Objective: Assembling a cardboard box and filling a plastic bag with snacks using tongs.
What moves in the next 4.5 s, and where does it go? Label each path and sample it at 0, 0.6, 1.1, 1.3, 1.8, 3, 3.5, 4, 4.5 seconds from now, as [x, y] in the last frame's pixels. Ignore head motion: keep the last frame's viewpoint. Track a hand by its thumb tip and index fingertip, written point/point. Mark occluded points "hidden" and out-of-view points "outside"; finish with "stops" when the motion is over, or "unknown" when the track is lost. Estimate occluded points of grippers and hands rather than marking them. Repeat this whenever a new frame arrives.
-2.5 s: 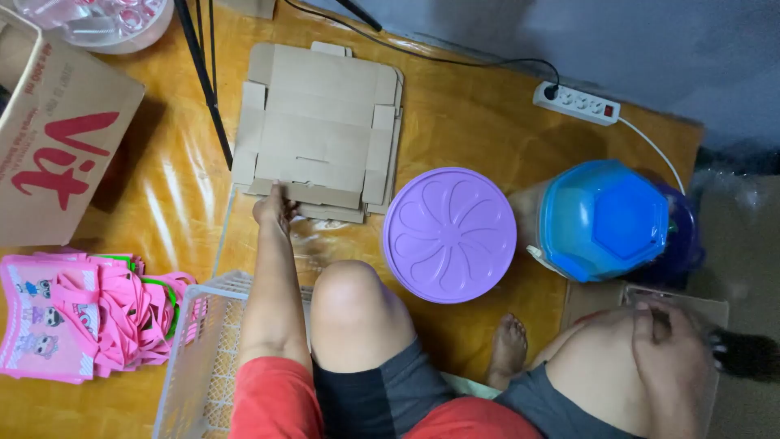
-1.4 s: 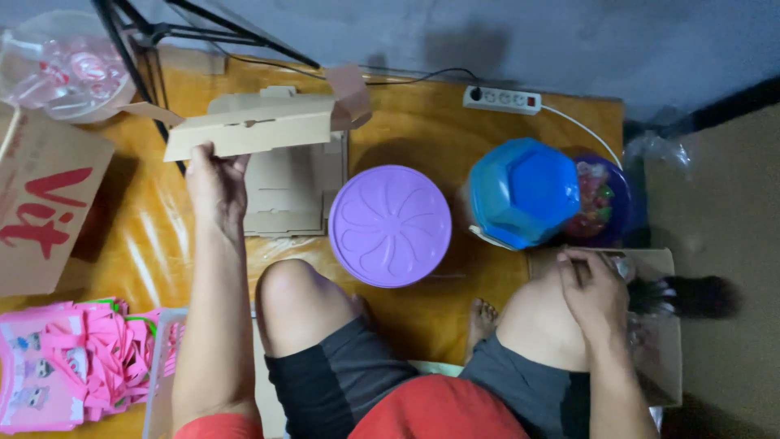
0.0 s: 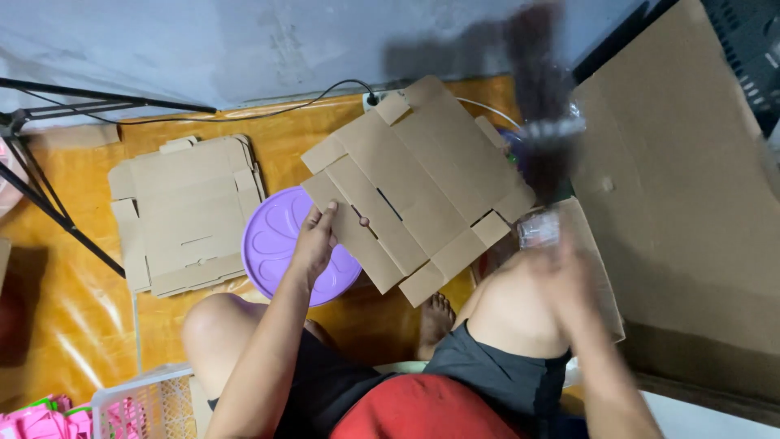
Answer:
folding cardboard box: [417, 185] [414, 182] [399, 187] [413, 186] [397, 189] [460, 103] [414, 182] [398, 180] [405, 180]
black feather duster: [548, 128] [413, 207] [506, 200] [369, 224] [501, 197] [670, 161] [403, 212] [523, 192] [591, 252]
left hand: [343, 201]/[346, 192] [326, 199]/[331, 191] [337, 202]/[337, 191] [327, 210]/[316, 191] [318, 223]/[330, 192] [329, 155]/[337, 142] [337, 220]/[337, 222] [339, 217]/[343, 215] [344, 211]/[350, 203]
right hand: [528, 257]/[549, 235] [442, 278]/[443, 283] [467, 260]/[464, 265] [422, 292]/[426, 290] [475, 264]/[469, 267] [579, 260]/[576, 255] [448, 298]/[453, 284] [512, 241]/[495, 247] [532, 264]/[532, 271]

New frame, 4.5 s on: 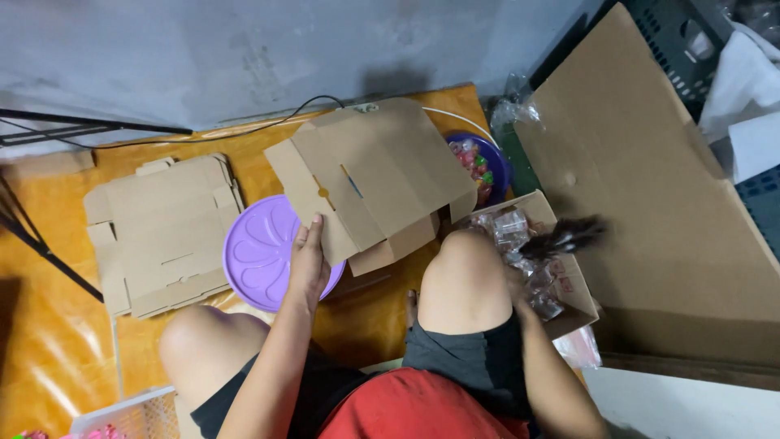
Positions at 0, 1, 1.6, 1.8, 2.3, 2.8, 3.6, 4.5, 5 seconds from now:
folding cardboard box: [372, 183] [364, 165] [344, 250] [345, 245] [353, 251] [348, 253] [348, 255] [352, 273] [352, 279]
left hand: [316, 215]/[321, 208] [254, 195]/[259, 141] [225, 227]/[265, 220] [238, 227]/[270, 216] [268, 231]/[265, 206] [260, 222]/[269, 209] [261, 227]/[275, 211] [265, 224]/[267, 210] [263, 223]/[274, 215]
right hand: [503, 257]/[505, 264] [460, 187]/[461, 182] [418, 191]/[428, 192] [423, 186]/[413, 187] [427, 200]/[419, 184] [411, 200]/[401, 184] [413, 197]/[394, 194] [415, 199]/[408, 185] [393, 211]/[397, 197]

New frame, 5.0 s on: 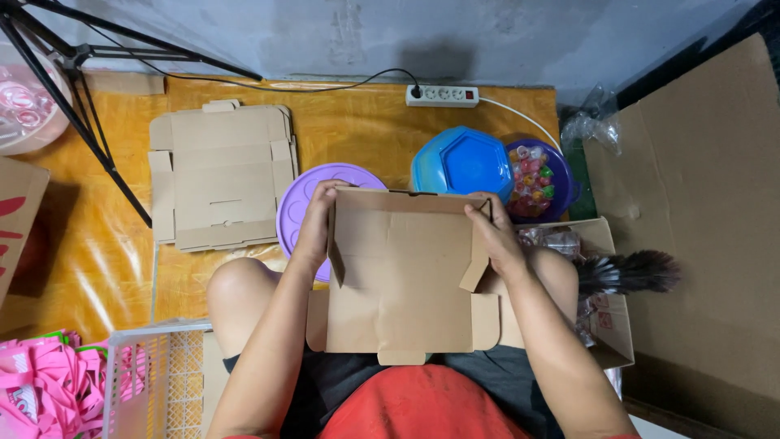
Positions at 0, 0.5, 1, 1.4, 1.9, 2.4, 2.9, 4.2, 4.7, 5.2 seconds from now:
folding cardboard box: [403, 266] [401, 275] [363, 133] [431, 163] [407, 196] [409, 203] [411, 204] [412, 206] [413, 219] [413, 228]
left hand: [329, 189]/[339, 182] [400, 225]/[399, 179] [310, 182]/[288, 153] [389, 237]/[366, 219] [321, 194]/[334, 177] [328, 198]/[343, 194] [331, 195]/[330, 181] [327, 193]/[333, 189] [333, 200]/[334, 187] [327, 192]/[337, 187]
right hand: [461, 208]/[467, 193] [455, 208]/[460, 198] [506, 218]/[504, 215] [485, 213]/[492, 195] [483, 217]/[475, 210] [488, 202]/[482, 206] [495, 205]/[494, 192] [495, 203]/[493, 199] [493, 207]/[489, 195] [500, 199]/[484, 201]

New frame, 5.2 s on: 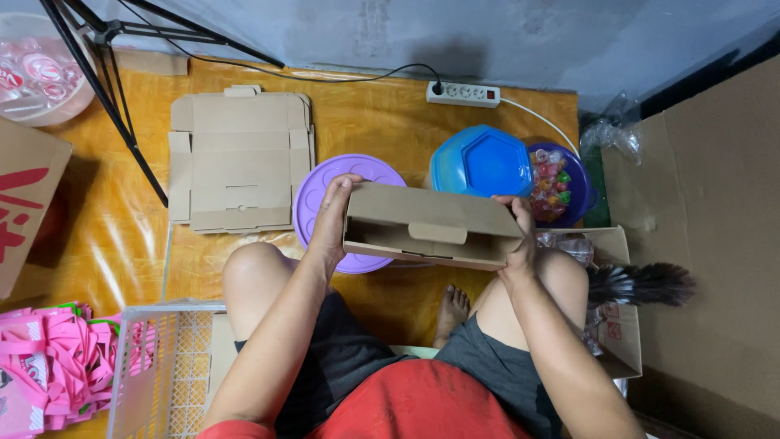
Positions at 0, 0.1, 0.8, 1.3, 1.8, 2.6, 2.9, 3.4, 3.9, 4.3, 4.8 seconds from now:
folding cardboard box: [430, 223] [429, 224] [372, 203] [368, 211] [357, 212] stops
clear-wrapped snack packet: hidden hidden hidden hidden hidden hidden [576, 331] [630, 326] [443, 250] [392, 224] [389, 224]
left hand: [347, 182]/[356, 177] [349, 184]/[354, 177] [303, 170]/[305, 169] [344, 244]/[309, 182] [325, 244]/[295, 177] [254, 217]/[259, 249] [259, 222]/[264, 249] [301, 249]/[277, 195] [308, 208]/[306, 188] stops
right hand: [520, 200]/[504, 201] [512, 199]/[502, 198] [450, 192]/[449, 186] [413, 215]/[421, 198] [515, 215]/[506, 196] [544, 338]/[551, 332] [554, 349]/[560, 342] [648, 327]/[653, 351] [451, 267]/[462, 231] [382, 224]/[394, 209] [386, 231]/[402, 209]

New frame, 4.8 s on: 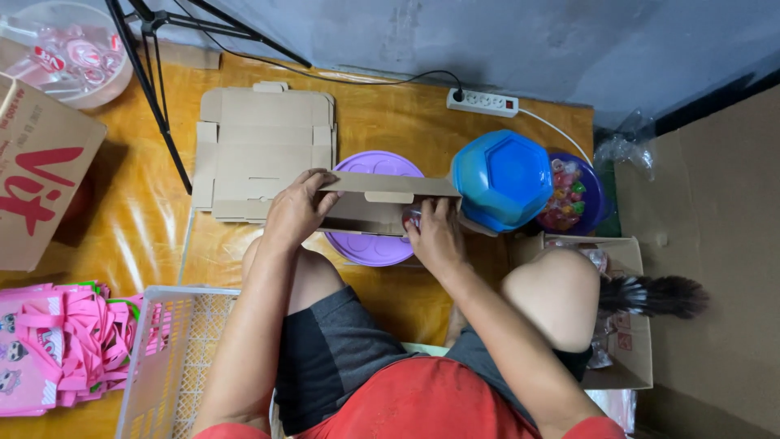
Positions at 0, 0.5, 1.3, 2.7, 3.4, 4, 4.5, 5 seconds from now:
handful of small jelly cups: hidden hidden hidden hidden hidden hidden [583, 187] [459, 269]
left hand: [337, 194]/[336, 179] [340, 195]/[336, 179] [339, 200]/[336, 172] [282, 221]/[271, 229] [284, 222]/[274, 229] [286, 221]/[278, 226] [305, 219]/[285, 204] [332, 209]/[326, 181]
right hand: [409, 226]/[425, 205] [396, 214]/[410, 226] [442, 240]/[439, 221] [532, 208]/[541, 200] [534, 212]/[543, 203] [540, 209]/[541, 209] [592, 177]/[595, 173] [466, 261]/[457, 245]

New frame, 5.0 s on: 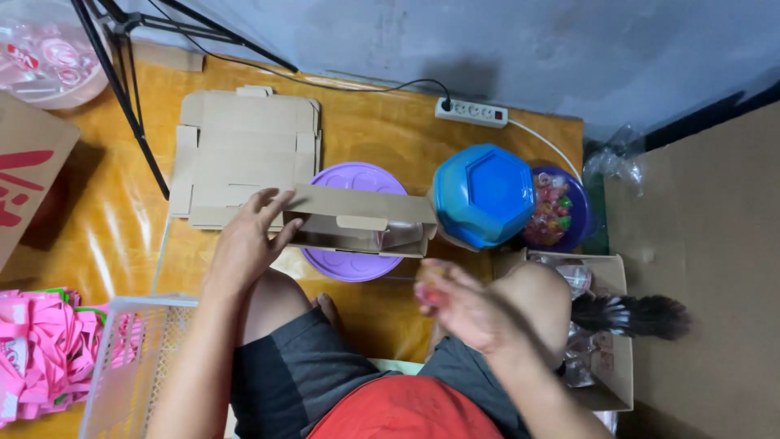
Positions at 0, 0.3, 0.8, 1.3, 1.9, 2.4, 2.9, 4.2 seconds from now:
handful of small jelly cups: [430, 288] [392, 243] hidden hidden hidden hidden hidden hidden
blue hexagonal lid: [483, 195] [483, 195] [483, 195] [483, 195] [481, 195] [486, 188] [606, 245] [568, 288]
left hand: [298, 224]/[293, 195] [290, 214]/[295, 199] [290, 213]/[296, 199] [290, 232]/[295, 210] [283, 218]/[280, 202] [286, 210]/[285, 203] [276, 207]/[278, 203] [252, 199]/[258, 203]
right hand: [436, 280]/[429, 263] [401, 225]/[405, 228] [408, 240]/[407, 228] [503, 250]/[502, 244] [517, 197]/[533, 200] [532, 187]/[529, 196] [659, 245]/[668, 246] [551, 359]/[550, 368]

